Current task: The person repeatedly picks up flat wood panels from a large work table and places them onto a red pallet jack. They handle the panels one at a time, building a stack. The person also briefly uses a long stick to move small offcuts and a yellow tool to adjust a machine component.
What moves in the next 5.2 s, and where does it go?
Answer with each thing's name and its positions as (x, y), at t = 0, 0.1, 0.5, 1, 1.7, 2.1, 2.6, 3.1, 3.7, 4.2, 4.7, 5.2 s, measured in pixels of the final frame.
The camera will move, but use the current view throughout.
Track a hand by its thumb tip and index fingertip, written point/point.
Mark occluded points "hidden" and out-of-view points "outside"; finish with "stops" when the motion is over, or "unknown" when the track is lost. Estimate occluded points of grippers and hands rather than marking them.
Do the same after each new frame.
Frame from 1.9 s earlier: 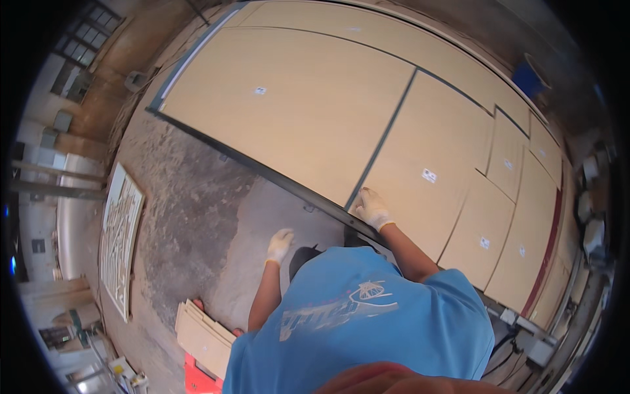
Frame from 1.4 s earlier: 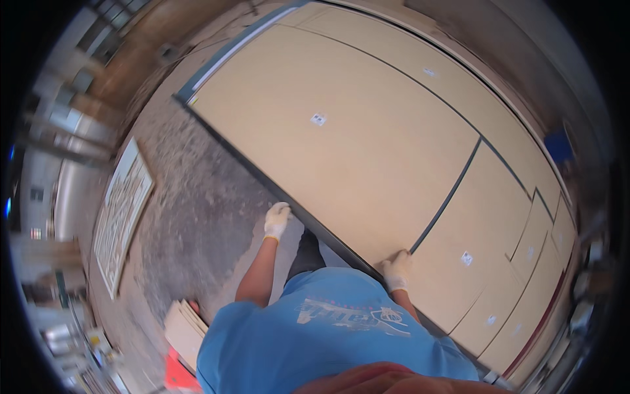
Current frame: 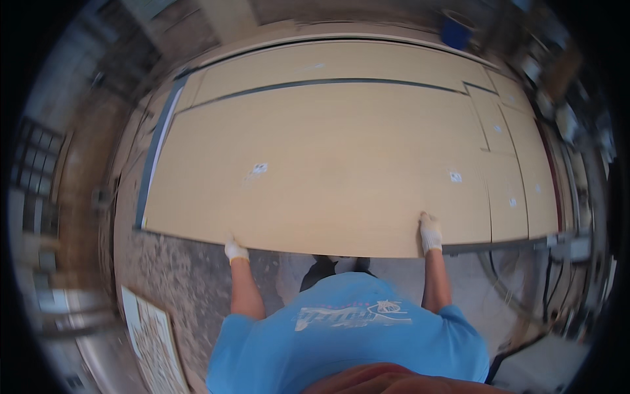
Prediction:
large wide wood panel: (264, 167) (267, 177) (315, 219) (329, 240) (327, 238) (316, 228) (258, 346) outside outside outside outside outside
left hand: (229, 232)/(233, 227) (232, 241)/(239, 236) (295, 283)/(299, 277) (271, 306)/(282, 297) (269, 310)/(280, 298) (275, 300)/(290, 296) (291, 358)/(305, 343) outside outside outside outside outside
right hand: (423, 211)/(420, 220) (432, 221)/(430, 228) (454, 257)/(461, 257) (417, 198)/(424, 188) (471, 150)/(468, 152) (481, 123)/(481, 124) (515, 48)/(480, 35) (59, 343)/(59, 325) outside outside outside outside

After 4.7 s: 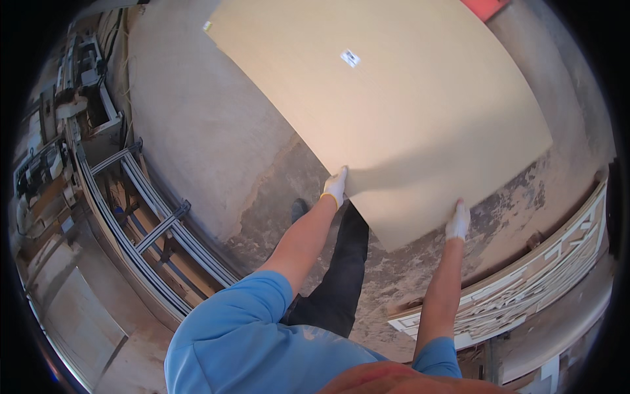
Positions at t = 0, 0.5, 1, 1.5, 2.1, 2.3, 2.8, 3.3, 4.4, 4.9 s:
large wide wood panel: (352, 61) (348, 38) stops
long narrow wood panel: (143, 284) (143, 284) (143, 284) (143, 284) (143, 284) (143, 284) (143, 284) (145, 282) (115, 260) (94, 229)
left hand: (343, 165)/(343, 171) (337, 186)/(334, 194) (198, 208)/(205, 209) (169, 232)/(174, 231) (124, 238)/(128, 239) (118, 228)/(121, 232) (130, 247)/(133, 251) (129, 246)/(131, 250) (135, 269)/(132, 263) (125, 261)/(126, 257)
right hand: (461, 198)/(459, 195) (454, 198)/(452, 198) (324, 244)/(325, 240) (234, 155)/(238, 147) (98, 192)/(98, 189) (99, 200)/(99, 198) (97, 213)/(99, 215) (115, 232)/(114, 230) (68, 179)/(72, 175) (65, 152)/(72, 145)

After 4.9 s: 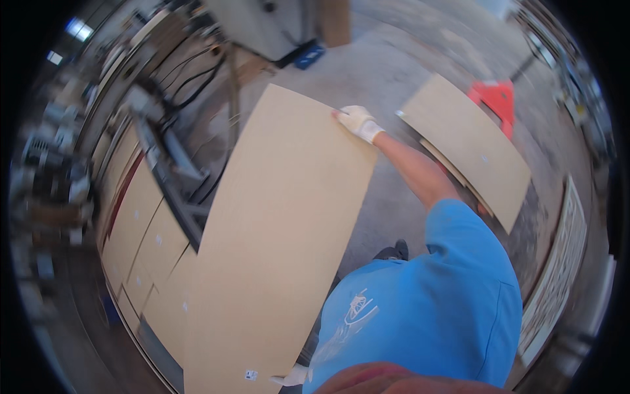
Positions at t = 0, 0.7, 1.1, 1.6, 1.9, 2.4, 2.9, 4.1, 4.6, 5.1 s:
long narrow wood panel: (261, 295) (409, 168) (465, 184) (490, 212) (487, 184) (466, 138) (425, 84) stops
left hand: (272, 373)/(268, 366) (387, 164)/(393, 161) (481, 168)/(483, 173) (510, 213)/(508, 213) (510, 194)/(507, 196) (518, 208)/(518, 211) (518, 255)/(515, 260) (432, 282)/(432, 281) (380, 322)/(383, 322) (200, 270)/(202, 268)
right hand: (333, 114)/(340, 120) (547, 251)/(542, 253) (564, 307)/(557, 311) (570, 314)/(564, 320) (576, 270)/(572, 274) (549, 203)/(547, 209) (532, 204)/(531, 206) (486, 212)/(487, 211) (298, 198)/(296, 197) (228, 188)/(232, 189)

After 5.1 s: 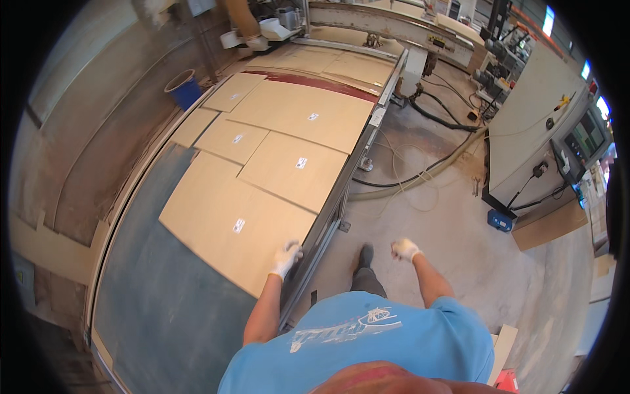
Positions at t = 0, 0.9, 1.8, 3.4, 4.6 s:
medium oblong wood panel: (307, 115) (307, 109) (330, 159) outside outside
left hand: (298, 246)/(298, 243) (330, 150)/(316, 151) (303, 199)/(313, 199) (452, 386)/(449, 386) outside
right hand: (391, 246)/(390, 249) (362, 106)/(366, 108) (391, 195)/(390, 193) outside outside

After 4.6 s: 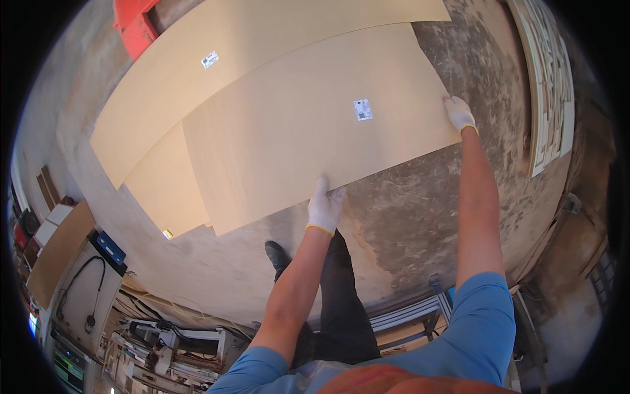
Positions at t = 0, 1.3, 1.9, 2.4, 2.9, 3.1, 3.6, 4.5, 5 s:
small squarish wood panel: (288, 371) (288, 371) (288, 371) (288, 371) (267, 373) (267, 372) outside (179, 357) (157, 228)
left hand: (320, 176)/(327, 171) (302, 317)/(302, 311) (314, 372)/(315, 369) (314, 384)/(317, 383) (283, 384)/(285, 385) (283, 385)/(285, 385) (283, 384)/(287, 381) (187, 362)/(184, 354) (156, 249)/(158, 241)
right hand: (444, 97)/(448, 99) (391, 254)/(388, 252) (277, 316)/(278, 310) (239, 370)/(239, 367) (248, 381)/(245, 379) (249, 379)/(244, 377) outside (212, 369)/(216, 366) (272, 373)/(275, 374)

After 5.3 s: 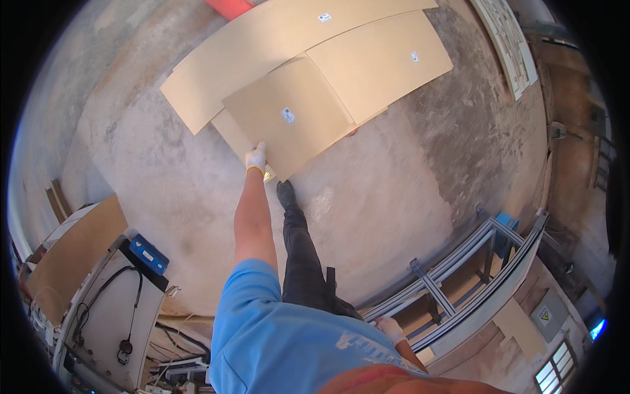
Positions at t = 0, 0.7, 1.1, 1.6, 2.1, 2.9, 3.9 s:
medium rectangular wood panel: (411, 360) (411, 360) (411, 360) (411, 360) (412, 362) (471, 324) (337, 68)
left hand: (265, 143)/(264, 146) (314, 201)/(310, 202) (386, 220)/(378, 220) (471, 276)/(470, 274) (418, 341)/(426, 337) (485, 307)/(484, 302) (295, 139)/(289, 146)
right hand: (378, 321)/(374, 323) (387, 307)/(382, 302) (422, 298)/(421, 291) (404, 344)/(403, 341) (383, 360)/(377, 361) (436, 325)/(433, 316) (382, 76)/(382, 78)

